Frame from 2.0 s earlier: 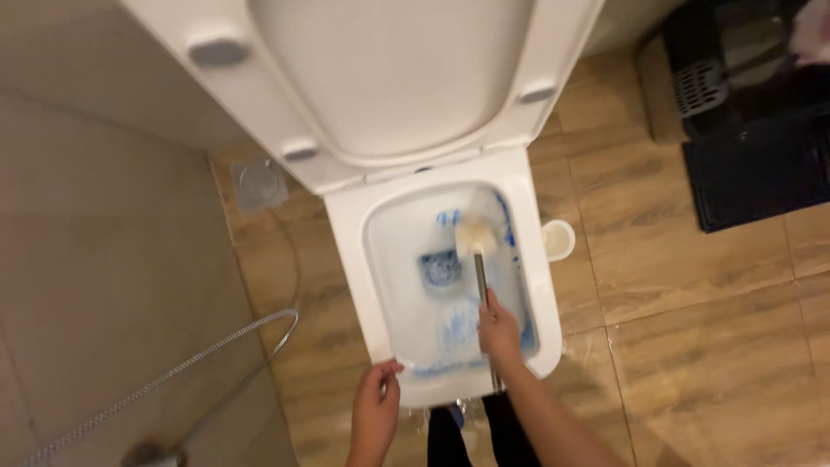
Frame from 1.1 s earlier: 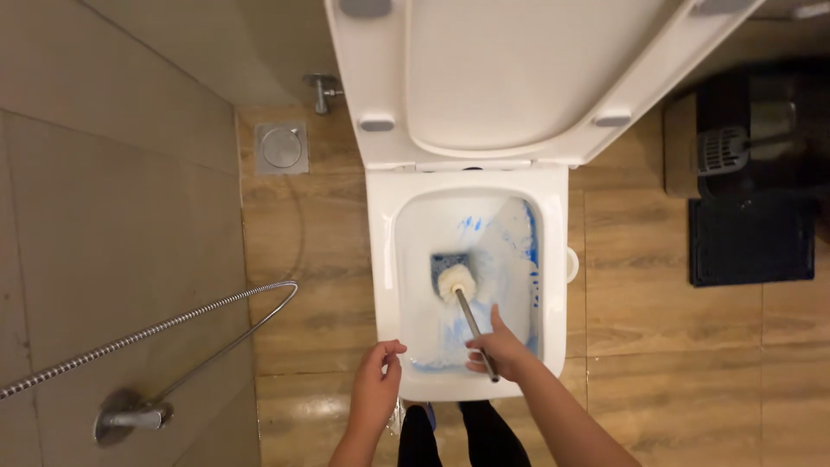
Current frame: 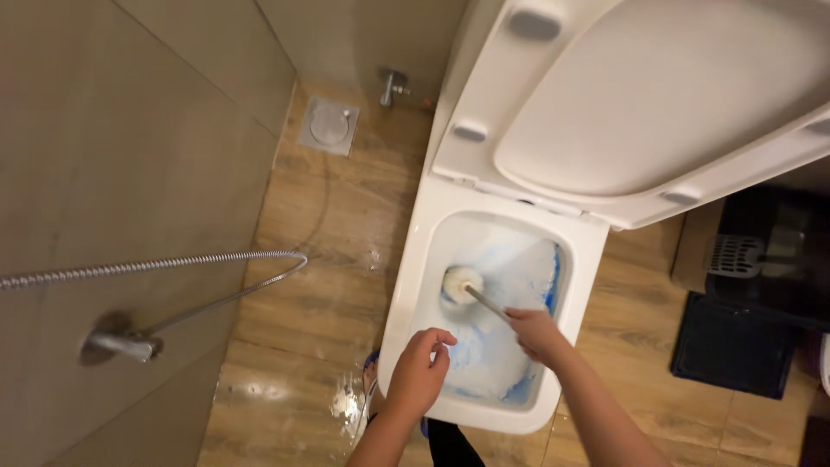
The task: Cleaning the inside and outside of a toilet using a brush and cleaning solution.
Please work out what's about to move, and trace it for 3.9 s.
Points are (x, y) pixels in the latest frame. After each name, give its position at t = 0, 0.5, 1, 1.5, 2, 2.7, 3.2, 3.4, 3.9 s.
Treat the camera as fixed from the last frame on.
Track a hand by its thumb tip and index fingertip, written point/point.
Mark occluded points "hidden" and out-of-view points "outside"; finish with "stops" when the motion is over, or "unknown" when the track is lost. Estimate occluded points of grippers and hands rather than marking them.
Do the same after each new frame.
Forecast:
toilet brush with white bristles and metal handle: (485, 301) (483, 323) (527, 411) (452, 411) (458, 401) (577, 300) (549, 370) (562, 341) (538, 285)
left hand: (446, 351)/(450, 344) (426, 385)/(430, 378) (413, 398)/(419, 389) (399, 397)/(407, 389) (398, 407)/(403, 398) (415, 406)/(421, 399) (437, 411)/(442, 403) (448, 396)/(454, 388) (420, 330)/(427, 327)
right hand: (510, 320)/(503, 311) (506, 348)/(504, 343) (548, 462)/(541, 429) (470, 454)/(468, 438) (492, 449)/(481, 424) (579, 353)/(583, 355) (566, 370)/(571, 373) (585, 341)/(583, 349) (552, 329)/(547, 333)

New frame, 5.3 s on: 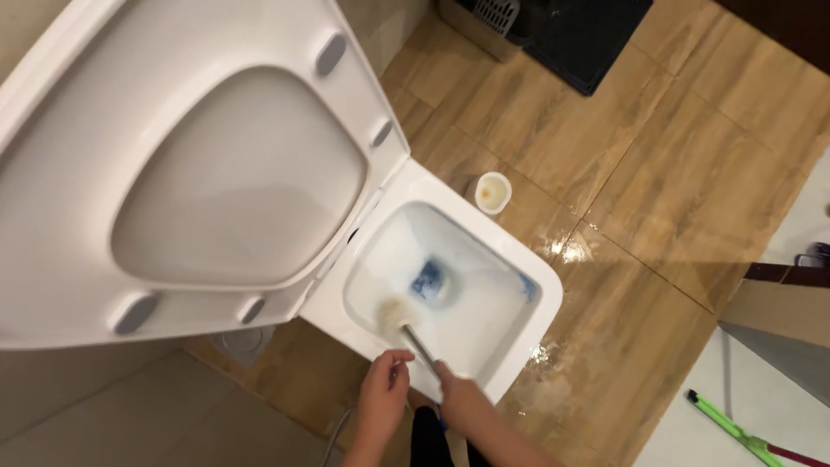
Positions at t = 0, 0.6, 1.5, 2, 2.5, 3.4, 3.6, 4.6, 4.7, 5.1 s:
toilet brush with white bristles and metal handle: (419, 346) (454, 321) (429, 286) (456, 282) (441, 279) (427, 293) (435, 299) (433, 292) (430, 295) (433, 288)
left hand: (403, 363)/(408, 354) (405, 372)/(410, 365) (383, 359)/(385, 351) (397, 370)/(398, 362) (387, 359)/(388, 350) (439, 329)/(428, 310) (457, 312)/(433, 289) (425, 285)/(422, 290) (428, 289)/(425, 294) (422, 290)/(420, 295)
right hand: (452, 392)/(445, 363) (468, 361)/(464, 324) (454, 286)/(452, 282) (474, 272)/(473, 271) (455, 255)/(455, 249) (427, 302)/(424, 304) (425, 310)/(425, 312) (417, 299)/(405, 297) (421, 303)/(409, 303) (425, 299)/(409, 297)

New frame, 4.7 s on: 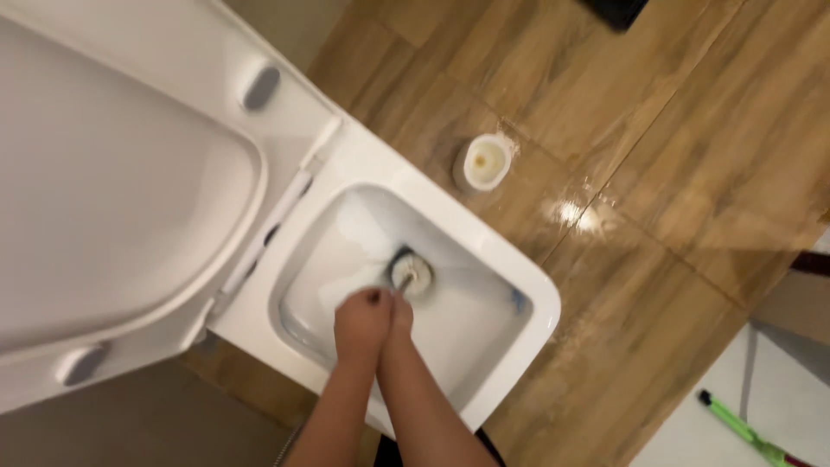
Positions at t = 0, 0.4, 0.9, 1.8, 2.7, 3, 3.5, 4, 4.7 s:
toilet brush with white bristles and metal handle: (403, 285) (407, 277) (421, 286) (436, 280) (459, 311) (470, 319) (472, 323) (474, 321) (389, 287)
left hand: (389, 289)/(387, 293) (386, 287)/(386, 290) (426, 335)/(425, 317) (371, 401)/(375, 387) (378, 416)/(381, 404) (383, 399)/(389, 390) (380, 390)/(385, 380) (384, 392)/(387, 386) (376, 383)/(380, 373)
right hand: (400, 287)/(385, 287) (401, 286)/(382, 283) (427, 299)/(421, 312) (417, 322)/(430, 296) (446, 351)/(444, 332) (442, 332)/(448, 326) (449, 351)/(453, 337) (465, 349)/(471, 309) (403, 305)/(397, 272)

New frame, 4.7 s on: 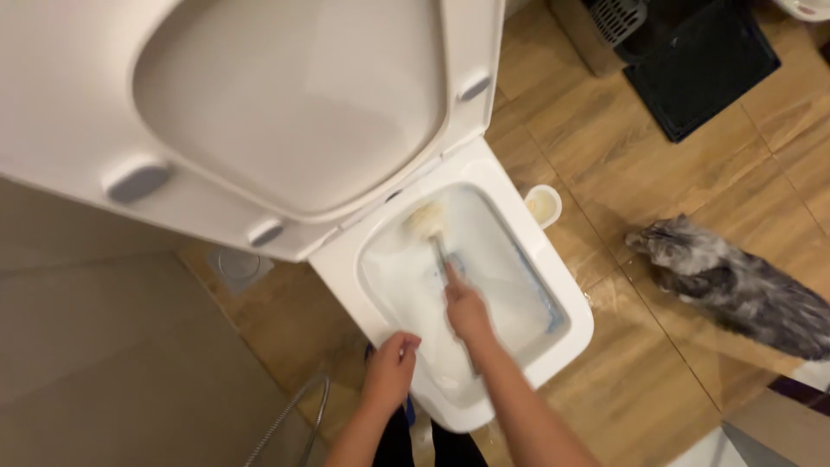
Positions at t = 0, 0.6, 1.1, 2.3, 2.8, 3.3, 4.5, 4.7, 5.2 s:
toilet brush with white bristles and metal handle: (442, 263) (440, 256) (417, 272) (440, 285) (452, 283) (508, 326) (477, 295) (470, 263) (496, 292)
left hand: (408, 340)/(412, 334) (403, 332)/(409, 326) (403, 328)/(408, 323) (407, 310)/(412, 302) (467, 323)/(447, 298) (467, 364)/(472, 355) (460, 362)/(460, 338) (463, 373)/(453, 332) (424, 341)/(428, 325)
right hand: (449, 282)/(453, 253) (435, 291)/(441, 261) (420, 316)/(423, 287) (438, 296)/(436, 299) (449, 297)/(441, 303) (479, 344)/(464, 348) (466, 318)/(453, 325) (465, 304)/(456, 316) (486, 306)/(493, 283)

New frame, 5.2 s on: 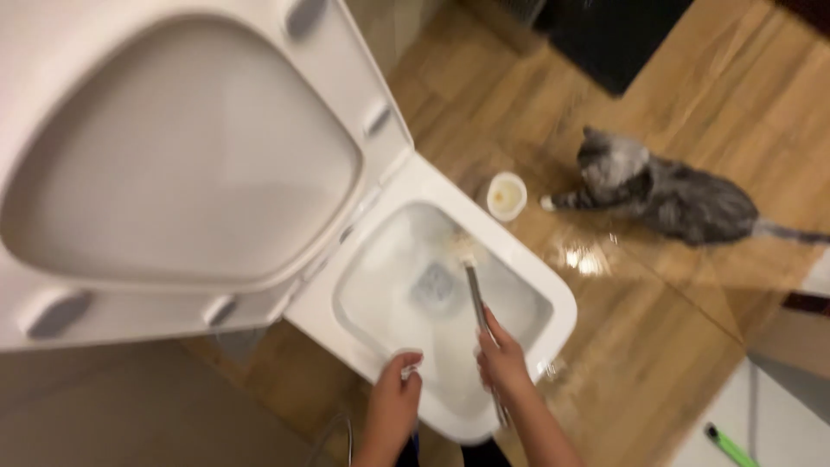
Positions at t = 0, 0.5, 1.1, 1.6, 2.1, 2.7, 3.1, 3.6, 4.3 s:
toilet brush with white bristles and metal handle: (477, 301) (414, 288) (372, 329) (386, 317) (389, 318) (381, 334) (394, 320) (402, 333) (397, 333)
left hand: (416, 367)/(418, 350) (391, 371)/(396, 356) (390, 349)/(400, 336) (366, 344)/(373, 331) (355, 345)/(361, 332) (357, 345)/(363, 334) (365, 342)/(373, 331) (365, 347)/(373, 339) (379, 358)/(385, 348)
right hand: (470, 317)/(473, 292) (414, 324)/(414, 298) (408, 322)/(408, 294) (404, 338)/(395, 317) (425, 336)/(398, 317) (394, 344)/(384, 329) (432, 335)/(400, 315) (437, 344)/(409, 324) (423, 348)/(403, 331)

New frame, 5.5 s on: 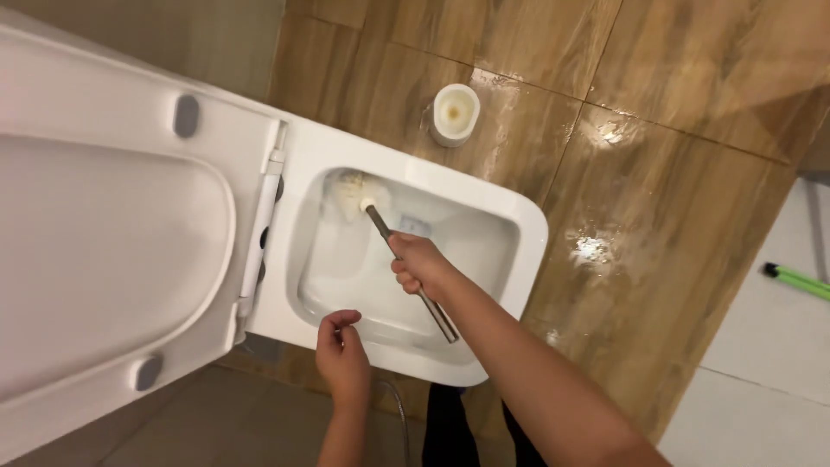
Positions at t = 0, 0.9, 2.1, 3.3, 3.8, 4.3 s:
toilet brush with white bristles and metal handle: (388, 237) (420, 274) (409, 322) (428, 280) (429, 249) (430, 264)
left hand: (342, 337)/(348, 326) (407, 321)/(401, 310) (382, 313)/(383, 308) (456, 318)/(468, 321) (396, 317)/(400, 311) (369, 319)/(375, 306)
right hand: (392, 251)/(394, 265) (439, 290)/(428, 249) (382, 316)/(389, 311) (448, 292)/(450, 279) (452, 257)/(455, 255) (455, 288)/(449, 273)

